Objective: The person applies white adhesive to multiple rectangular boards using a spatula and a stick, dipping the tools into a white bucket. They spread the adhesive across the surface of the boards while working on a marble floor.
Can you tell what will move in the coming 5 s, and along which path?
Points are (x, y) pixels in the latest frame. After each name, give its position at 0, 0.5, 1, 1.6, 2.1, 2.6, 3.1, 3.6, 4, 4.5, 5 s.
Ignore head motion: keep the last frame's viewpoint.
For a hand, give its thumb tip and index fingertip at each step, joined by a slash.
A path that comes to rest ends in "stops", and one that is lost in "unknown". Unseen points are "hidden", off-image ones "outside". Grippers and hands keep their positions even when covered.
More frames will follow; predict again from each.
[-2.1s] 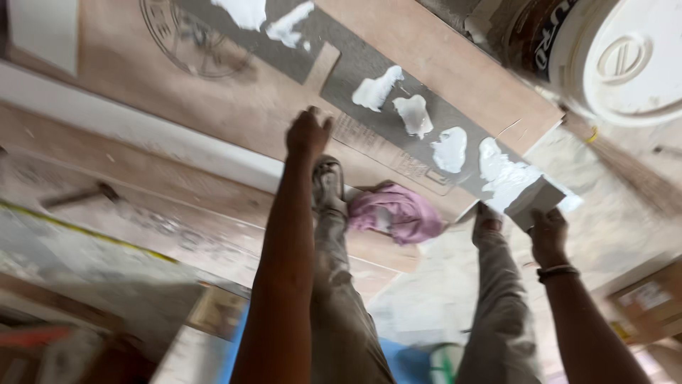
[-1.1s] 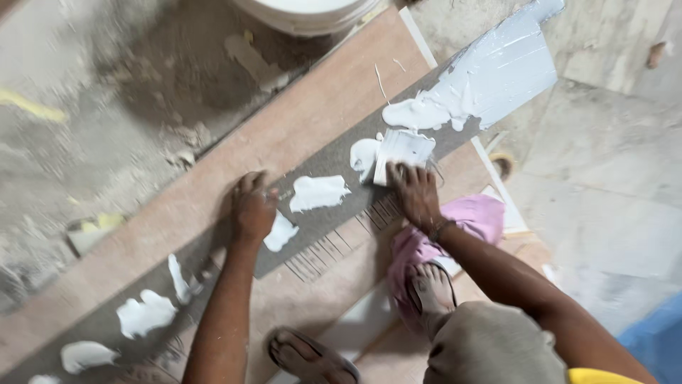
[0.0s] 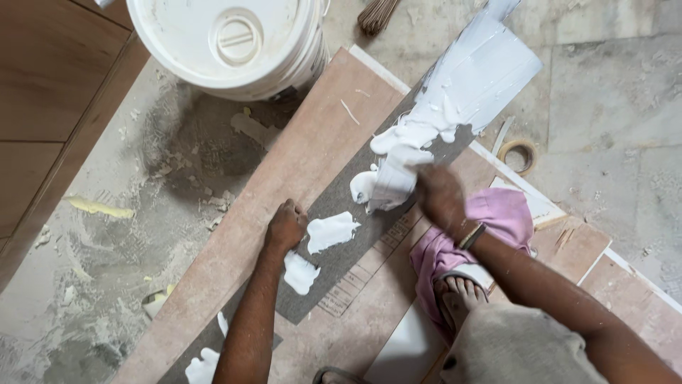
long grey laminate strip: (336, 229) (339, 225) (340, 221) (351, 218) (353, 216) (348, 206) (350, 213) (346, 211) (351, 212) (343, 204) (350, 219)
flat rectangular glue spreader: (410, 169) (398, 92) (420, 154) (454, 58) (463, 67) (427, 196) (456, 119) (402, 226) (443, 95) (379, 190) (430, 126)
left hand: (304, 211)/(299, 208) (307, 209)/(303, 208) (306, 208)/(311, 219) (307, 214)/(308, 222) (304, 212)/(302, 227) (301, 197)/(307, 208) (306, 197)/(308, 211) (303, 203)/(308, 212) (312, 203)/(310, 218) (306, 203)/(307, 217) (316, 217)/(312, 221)
right hand: (421, 177)/(413, 168) (402, 105)/(403, 92) (434, 165)/(428, 139) (458, 68)/(458, 56) (471, 82)/(463, 67) (446, 198)/(440, 185) (460, 125)/(455, 132) (429, 224)/(415, 204) (441, 96)/(443, 90) (386, 213)/(385, 184) (433, 137)/(429, 125)

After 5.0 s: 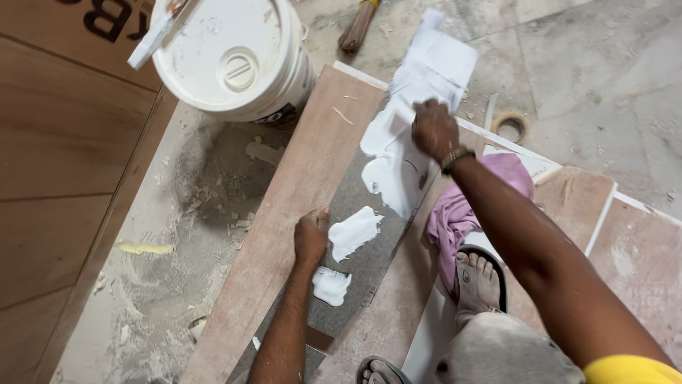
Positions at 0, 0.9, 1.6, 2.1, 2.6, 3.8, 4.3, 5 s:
long grey laminate strip: (362, 213) (358, 214) (358, 210) (357, 215) (345, 230) (345, 225) (346, 222) (340, 230)
flat rectangular glue spreader: (413, 108) (357, 104) (349, 117) (374, 257) (405, 100) (415, 108) (390, 182) (400, 189)
left hand: (327, 208)/(325, 214) (326, 214)/(326, 222) (321, 216)/(320, 224) (312, 218)/(314, 229) (300, 254)/(303, 251) (294, 242)/(301, 239) (291, 239)/(299, 237) unknown
right hand: (418, 116)/(412, 108) (367, 113)/(365, 107) (363, 128)/(357, 114) (395, 252)/(376, 232) (406, 112)/(405, 99) (419, 113)/(412, 101) (397, 196)/(395, 178) (410, 199)/(406, 199)

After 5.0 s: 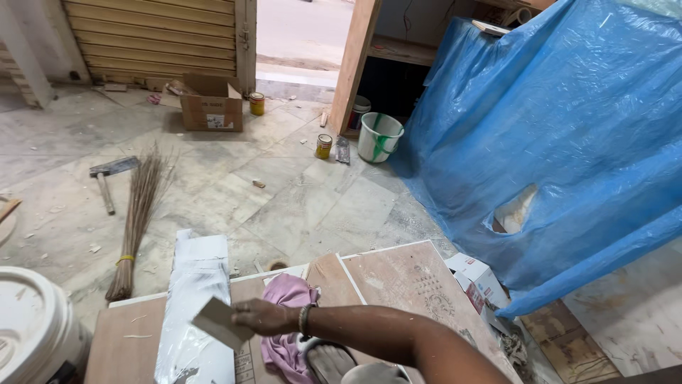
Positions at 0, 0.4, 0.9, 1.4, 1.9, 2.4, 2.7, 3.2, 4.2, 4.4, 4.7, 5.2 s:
flat rectangular glue spreader: (221, 322) (219, 320) (168, 362) outside (207, 302) (198, 382) outside (216, 340) outside outside (223, 364) outside
right hand: (231, 320)/(231, 329) (225, 315)/(222, 320) (177, 362)/(174, 352) outside (208, 302)/(207, 303) (210, 379)/(218, 373) outside (225, 336)/(225, 341) outside outside (231, 364)/(224, 361) outside

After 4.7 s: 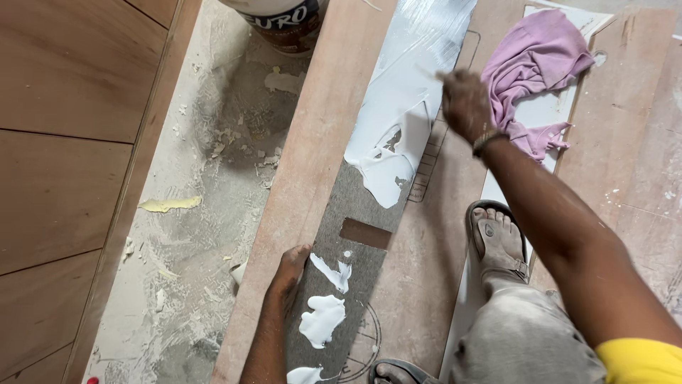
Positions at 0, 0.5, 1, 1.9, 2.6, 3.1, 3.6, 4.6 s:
long grey laminate strip: (368, 192) (365, 205) (363, 189) (356, 207) (374, 192) (361, 204) (346, 225) (344, 223)
flat rectangular glue spreader: (435, 77) (402, 114) (396, 204) (347, 159) (420, 213) (410, 98) (383, 186) (380, 143)
left hand: (312, 243)/(319, 247) (307, 264)/(314, 262) (305, 240)/(314, 236) (324, 239)/(329, 240) (320, 238)/(327, 242) (299, 283)/(305, 290) (296, 280)/(302, 291) (311, 243)/(315, 242)
right hand: (443, 81)/(436, 75) (412, 115)/(411, 112) (416, 214)/(400, 197) (361, 165)/(349, 155) (434, 219)/(419, 204) (419, 111)/(412, 95) (397, 202)/(387, 182) (393, 150)/(385, 136)

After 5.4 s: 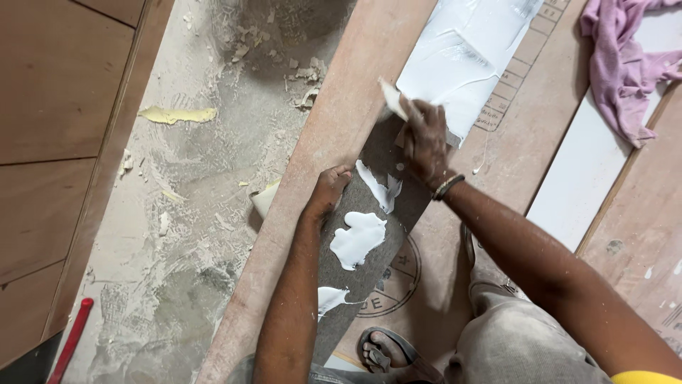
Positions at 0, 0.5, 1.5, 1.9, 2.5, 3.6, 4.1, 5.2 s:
long grey laminate strip: (389, 165) (395, 169) (390, 165) (391, 166) (390, 170) (385, 177) (384, 187) (378, 178)
flat rectangular glue spreader: (394, 99) (395, 231) (454, 125) (396, 213) (465, 79) (412, 251) (453, 62) (394, 251)
left hand: (355, 171)/(363, 167) (354, 168)/(362, 161) (345, 170)/(352, 163) (348, 165)/(356, 160) (345, 163)/(353, 157) (345, 160)/(353, 156) (329, 227)/(331, 222) (317, 220)/(322, 221)
right hand: (408, 117)/(399, 90) (413, 242)/(389, 232) (476, 131)/(459, 120) (417, 220)/(393, 213) (491, 94)/(480, 83) (435, 257)/(408, 249) (465, 76)/(460, 65) (412, 259)/(397, 247)

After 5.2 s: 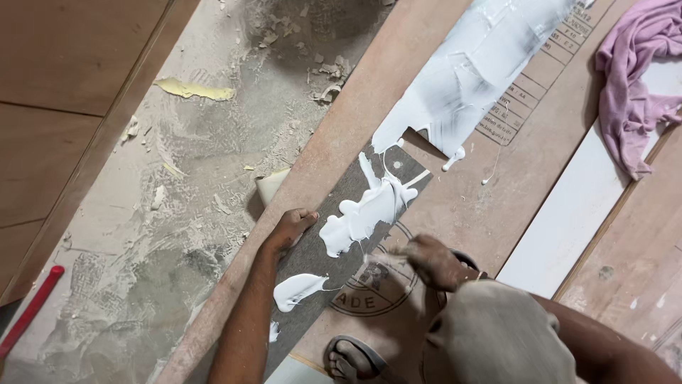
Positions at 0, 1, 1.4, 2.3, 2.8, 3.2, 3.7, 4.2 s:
long grey laminate strip: (384, 181) (352, 197) (351, 192) (375, 192) (369, 190) (348, 196) (347, 191) (342, 186)
flat rectangular glue spreader: (392, 254) (398, 129) (397, 120) (366, 219) (409, 244) (410, 141) (388, 110) (383, 187)
left hand: (318, 214)/(323, 217) (309, 212)/(301, 222) (308, 207)/(299, 218) (307, 223)/(301, 238) (299, 223)/(295, 237) (276, 211)/(282, 217) (281, 197)/(285, 210) (277, 194)/(284, 208)
right hand: (409, 263)/(396, 250) (394, 107)/(400, 122) (404, 135)/(402, 135) (374, 235)/(359, 213) (413, 266)/(411, 265) (423, 161)/(420, 147) (403, 127)/(395, 113) (400, 193)/(387, 184)

